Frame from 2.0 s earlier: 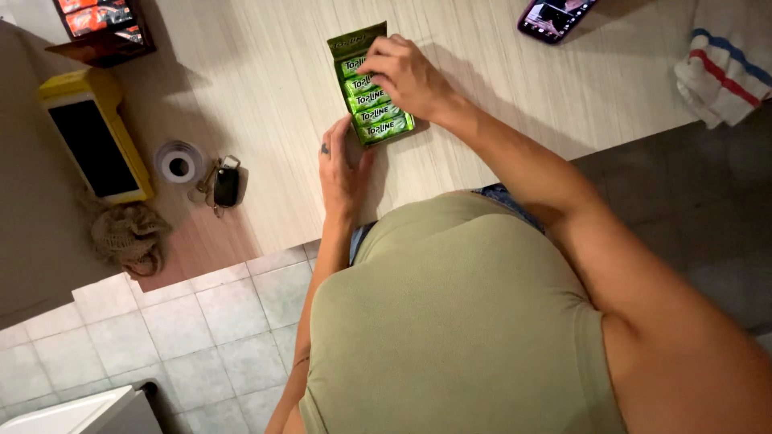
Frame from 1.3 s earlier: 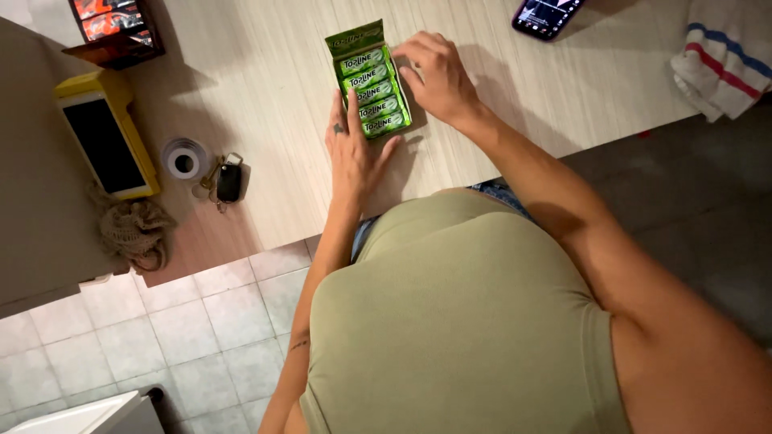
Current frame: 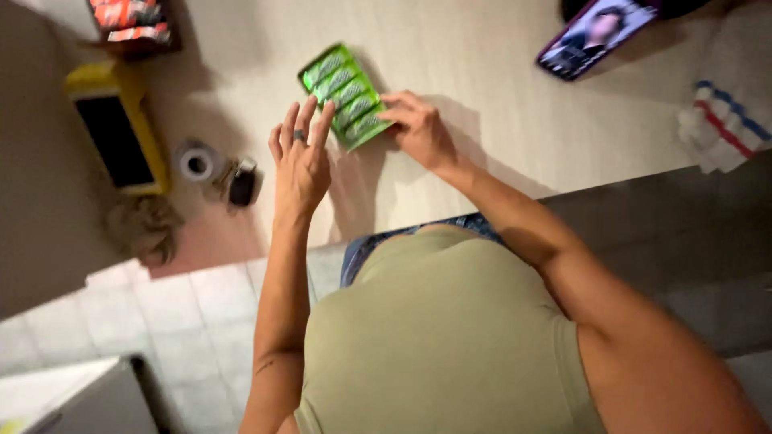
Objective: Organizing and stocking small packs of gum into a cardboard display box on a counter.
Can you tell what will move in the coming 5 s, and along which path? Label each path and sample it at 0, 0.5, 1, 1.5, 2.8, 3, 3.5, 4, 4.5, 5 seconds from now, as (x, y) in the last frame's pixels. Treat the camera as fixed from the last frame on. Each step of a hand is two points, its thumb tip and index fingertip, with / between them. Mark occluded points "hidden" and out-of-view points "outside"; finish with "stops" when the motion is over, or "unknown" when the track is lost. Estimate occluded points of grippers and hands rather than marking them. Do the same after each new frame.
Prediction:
green gum display box: (345, 96) (258, 32) (200, 7) outside outside stops
orange and black gum display box: (133, 22) (133, 22) (133, 22) outside (66, 53) (221, 144) (393, 120) (406, 81) (376, 91) (369, 100)
left hand: (315, 152)/(329, 106) (165, 152)/(171, 128) (90, 13)/(81, 10) (113, 14)/(111, 18) (38, 130)/(33, 85) (141, 167)/(173, 122) (339, 63)/(347, 45) (416, 105)/(387, 29) (394, 135)/(390, 106) (368, 150)/(371, 126)
right hand: (387, 123)/(375, 118) (294, 65)/(280, 58) (233, 37)/(216, 37) (265, 59)/(220, 13) (229, 132)/(224, 117) (330, 77)/(259, 103) (418, 141)/(433, 116) (426, 122)/(442, 96) (402, 134)/(411, 99) (404, 147)/(408, 106)

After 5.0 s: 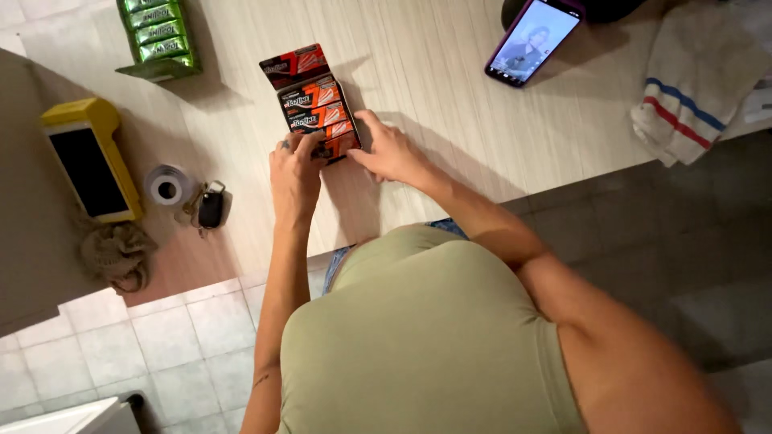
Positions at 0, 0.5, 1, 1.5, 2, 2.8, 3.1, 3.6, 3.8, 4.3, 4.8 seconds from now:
orange and black gum pack: (332, 147) (365, 142) (388, 119) (388, 120) (382, 122) stops
orange and black gum pack: hidden hidden (324, 117) (326, 119) (330, 125) (381, 100) stops
orange and black gum pack: hidden hidden hidden hidden hidden (319, 104) (354, 107) (374, 71) (374, 77) (372, 76) (368, 81)
orange and black gum pack: hidden hidden hidden hidden hidden hidden hidden hidden (314, 88) (312, 85) (354, 65)
left hand: (324, 162)/(323, 139) (346, 149)/(347, 140) (316, 132)/(308, 117) (319, 136)/(314, 121) (340, 134)/(341, 128) (305, 122)/(302, 92) (338, 129)/(335, 103) (313, 102)/(306, 78) (312, 102)/(303, 87) (300, 94)/(300, 85) (323, 117)/(313, 83)
right hand: (352, 155)/(354, 118) (382, 136)/(377, 133) (399, 115)/(408, 102) (401, 112)/(408, 102) (375, 136)/(378, 105) (391, 90)/(396, 81) (354, 118)/(348, 84) (384, 55)/(378, 51) (383, 66)/(384, 60) (380, 65)/(385, 61) (369, 65)/(368, 47)

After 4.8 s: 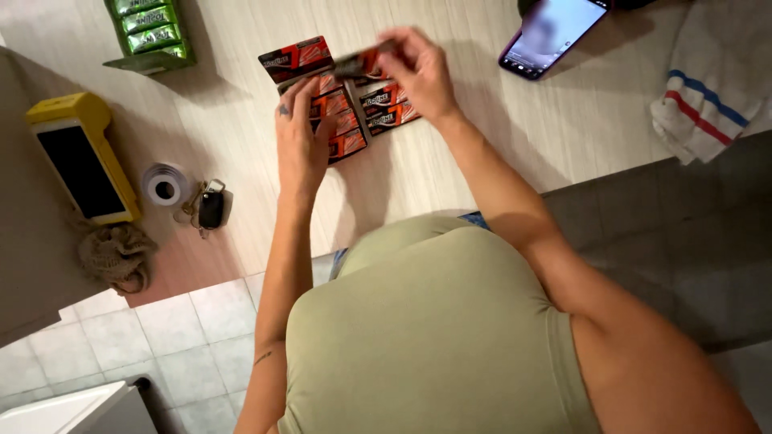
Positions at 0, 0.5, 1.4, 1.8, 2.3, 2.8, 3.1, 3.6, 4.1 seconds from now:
orange and black gum pack: (363, 61) (375, 49) stops
orange and black gum pack: hidden (325, 106) (352, 102) (379, 61) (379, 70) stops
orange and black gum pack: hidden hidden hidden (330, 125) (331, 125) (381, 97) stops
orange and black gum pack: hidden hidden hidden hidden hidden hidden (340, 150) (340, 153) (372, 135)
left hand: (330, 117)/(318, 81) (315, 118)/(313, 92) (332, 114)/(337, 93) (321, 135)/(325, 112) (320, 140)/(331, 120) (317, 137)/(318, 110) (330, 155)/(329, 145) (319, 155)/(331, 153) (349, 140)/(354, 131)
right hand: (378, 61)/(379, 42) (390, 46)/(391, 34) (359, 102)/(353, 99) (403, 56)/(406, 36) (389, 78)/(395, 64) (397, 93)/(402, 71) (397, 93)/(406, 79) (399, 89)/(408, 73) (388, 124)/(385, 103)

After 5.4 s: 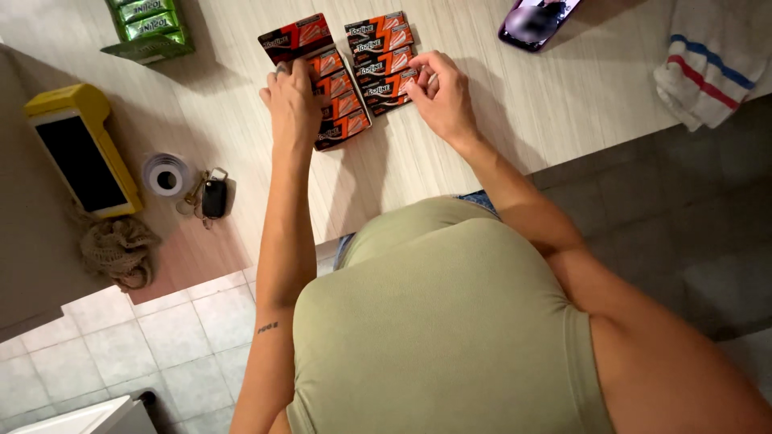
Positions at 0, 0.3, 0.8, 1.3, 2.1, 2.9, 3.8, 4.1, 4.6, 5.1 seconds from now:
orange and black gum pack: (326, 84) (330, 84) (356, 79) (382, 35) stops
orange and black gum pack: hidden hidden hidden (321, 67) (355, 74) (386, 60) stops
orange and black gum pack: hidden hidden hidden hidden hidden (327, 90) (400, 73) (396, 79) (395, 77) (402, 73)
orange and black gum pack: hidden hidden hidden hidden hidden hidden (340, 105) (339, 104) (339, 104) (356, 99)
left hand: (315, 101)/(307, 81) (305, 95)/(316, 89) (347, 106)/(341, 78) (301, 86)/(311, 59) (335, 95)/(333, 67) (332, 105)/(334, 82) (336, 133)/(337, 105) (338, 129)/(338, 104) (337, 127)/(340, 107) (346, 107)/(346, 90)
right hand: (411, 83)/(409, 71) (396, 84)/(395, 71) (374, 78)/(365, 57) (403, 31)/(408, 18) (365, 70)/(362, 58) (403, 57)/(405, 48) (415, 70)/(418, 61) (409, 75)/(410, 67) (407, 71)/(406, 66) (374, 109)/(362, 78)

